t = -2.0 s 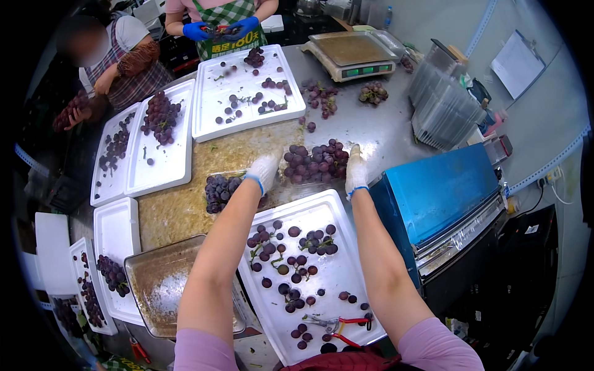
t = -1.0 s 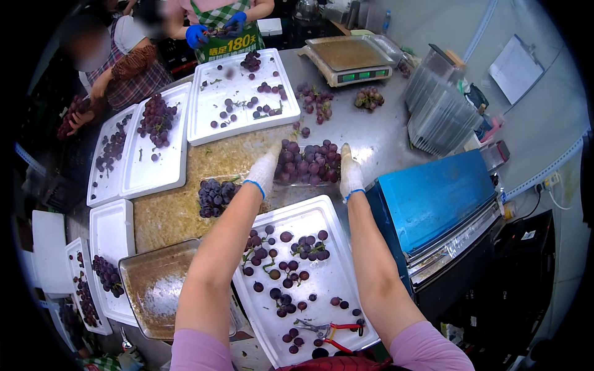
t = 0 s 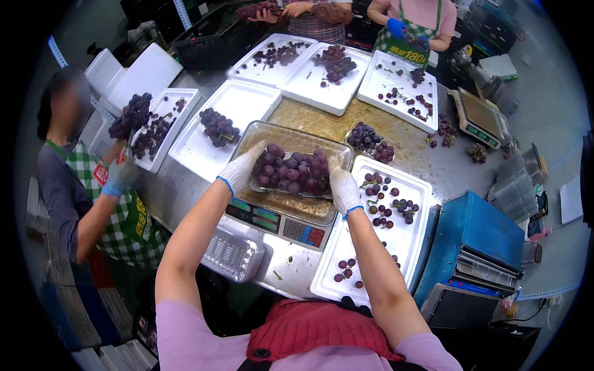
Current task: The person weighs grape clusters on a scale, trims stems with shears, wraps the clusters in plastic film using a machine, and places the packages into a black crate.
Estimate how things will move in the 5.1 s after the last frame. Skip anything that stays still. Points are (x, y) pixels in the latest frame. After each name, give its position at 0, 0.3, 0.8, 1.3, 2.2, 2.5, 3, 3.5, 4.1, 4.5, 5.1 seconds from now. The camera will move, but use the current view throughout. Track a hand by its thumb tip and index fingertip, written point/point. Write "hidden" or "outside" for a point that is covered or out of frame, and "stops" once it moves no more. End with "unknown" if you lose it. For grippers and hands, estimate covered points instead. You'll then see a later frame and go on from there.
red-handled pruning shears: (371, 281) (371, 281) (371, 281) (372, 277) (375, 281) (379, 283) (386, 269) (337, 178) (305, 148) (304, 150) (304, 155)
small sprig of purple grapes: hidden hidden (259, 166) (259, 166) (245, 178) (250, 174) (245, 171) (230, 160) (226, 139) stops
left hand: (266, 142)/(274, 150) (257, 152)/(261, 159) (199, 177)/(205, 173) (208, 190)/(213, 186) (245, 183)/(241, 176) (244, 179)/(242, 175) (245, 177)/(242, 176) (239, 174)/(236, 175) (236, 164)/(234, 160) unknown
right hand: (333, 157)/(330, 175) (329, 166)/(332, 181) (416, 255)/(421, 247) (369, 299)/(387, 273) (378, 302)/(391, 281) (379, 303)/(392, 287) (387, 291)/(390, 271) (368, 195)/(357, 166) (334, 144)/(318, 133) (328, 143)/(318, 133) (328, 154)/(321, 140)

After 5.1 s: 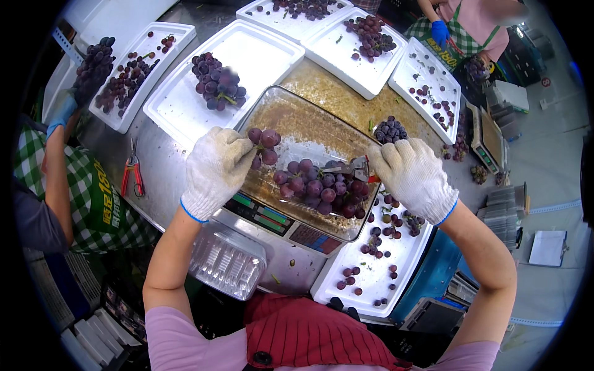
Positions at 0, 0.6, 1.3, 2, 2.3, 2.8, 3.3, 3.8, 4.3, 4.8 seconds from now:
red-handled pruning shears: (359, 169) (359, 168) (400, 180) (395, 225) (399, 229) (398, 230) (385, 264) (364, 291) (369, 297) (369, 297)
small sprig of purple grapes: (265, 146) (275, 146) (312, 148) (316, 168) (304, 148) (303, 152) (312, 162) (313, 164) (337, 182) (343, 198)
left hand: (250, 152)/(248, 148) (261, 151)/(259, 146) (294, 150)/(293, 144) (290, 166)/(292, 163) (281, 146)/(284, 142) (281, 151)/(286, 146) (281, 157)/(288, 153) (286, 160)/(290, 156) (315, 178)/(319, 173) (327, 207)/(325, 192)
right hand: (386, 172)/(381, 151) (387, 171)/(379, 149) (426, 196)/(423, 164) (410, 243)/(417, 216) (409, 249)/(419, 222) (409, 250)/(419, 222) (389, 279)/(404, 256) (365, 306)/(377, 293) (395, 237)/(378, 209) (358, 166)/(342, 173)

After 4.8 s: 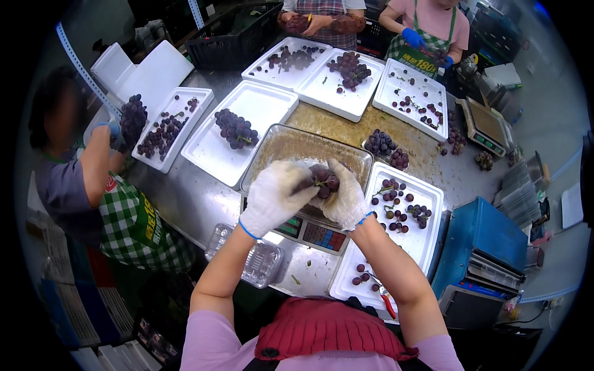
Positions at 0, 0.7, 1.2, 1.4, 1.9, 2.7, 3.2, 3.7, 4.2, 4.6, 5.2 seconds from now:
small sprig of purple grapes: (322, 180) (289, 178) (285, 160) (298, 161) (294, 160) (292, 157) (291, 158) (286, 146) (287, 160) (294, 167) (290, 168)
left hand: (308, 185)/(305, 174) (283, 164)/(291, 158) (283, 140)/(286, 142) (300, 147)/(297, 143) (283, 141)/(295, 146) (281, 147)/(291, 147) (278, 148)/(290, 147) (266, 136)/(284, 137) (280, 145)/(290, 145) (300, 168)/(298, 153) (272, 151)/(289, 149)
right hand: (333, 159)/(322, 166) (298, 149)/(311, 146) (353, 165)/(354, 162) (353, 171)/(354, 167) (350, 180)/(353, 170) (305, 155)/(308, 146) (300, 160)/(303, 155) (293, 150)/(298, 143) (349, 140)/(351, 136) (365, 194)/(366, 189) (354, 195)/(356, 192)

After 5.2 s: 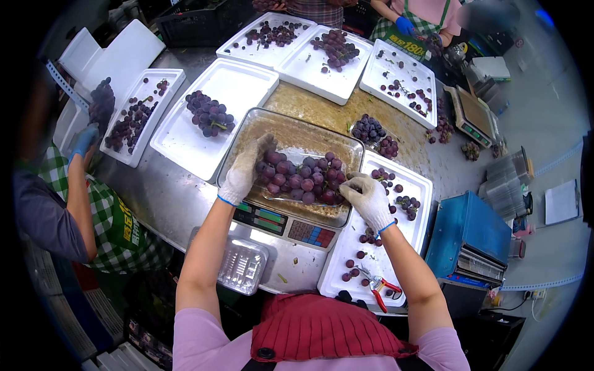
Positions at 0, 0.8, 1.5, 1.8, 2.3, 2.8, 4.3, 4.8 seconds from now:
left hand: (252, 141)/(271, 137) (268, 145)/(273, 137) (273, 156)/(277, 146) (276, 153)/(280, 145) (269, 138)/(286, 142) (254, 135)/(262, 129) (285, 163)/(272, 150) (284, 161)/(272, 149)
right hand: (344, 190)/(346, 185) (355, 180)/(354, 178) (284, 170)/(290, 160) (287, 167)/(294, 161) (289, 171)/(297, 161) (273, 162)/(273, 157) (352, 191)/(348, 186) (350, 194)/(345, 190)

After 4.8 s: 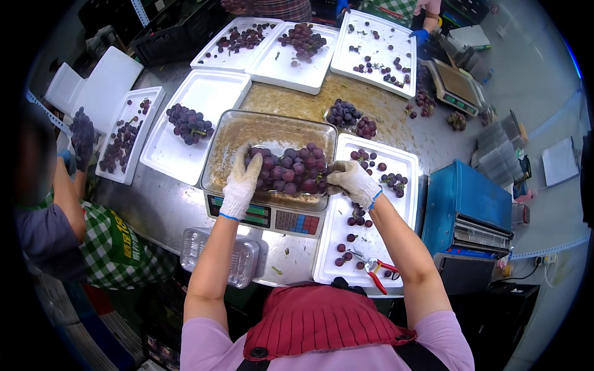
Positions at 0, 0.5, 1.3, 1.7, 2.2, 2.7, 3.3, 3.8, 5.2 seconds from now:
clear plastic tray of purple grapes: (287, 170) (360, 171) (489, 204) (489, 204) (493, 209) (491, 210) (490, 209) (494, 209) (497, 211)
left hand: (259, 155)/(248, 145) (321, 146)/(310, 132) (490, 190)/(473, 177) (486, 185)/(471, 179) (485, 182)/(478, 185) (484, 185)/(470, 185) (479, 184)/(473, 187) (483, 200)/(477, 191) (492, 199)/(480, 189)
right hand: (329, 178)/(325, 175) (391, 189)/(386, 184) (496, 213)/(493, 207) (502, 208)/(497, 202) (491, 197)/(485, 188) (493, 207)/(489, 194) (498, 199)/(490, 190) (499, 193)/(492, 188) (495, 197)/(491, 192)

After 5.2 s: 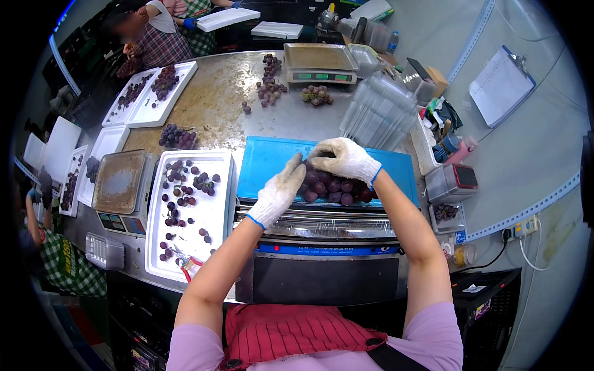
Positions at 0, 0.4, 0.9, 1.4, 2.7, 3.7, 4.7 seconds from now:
left hand: (303, 168)/(298, 161) (299, 167)/(297, 159) (308, 168)/(307, 161) (298, 164)/(295, 156) (291, 165)/(291, 159) (300, 174)/(301, 166) (307, 177)/(307, 162)
right hand: (314, 163)/(315, 159) (312, 163)/(311, 156) (319, 163)/(317, 160) (309, 166)/(306, 157) (320, 152)/(318, 148) (306, 157)/(304, 150) (334, 157)/(331, 147)

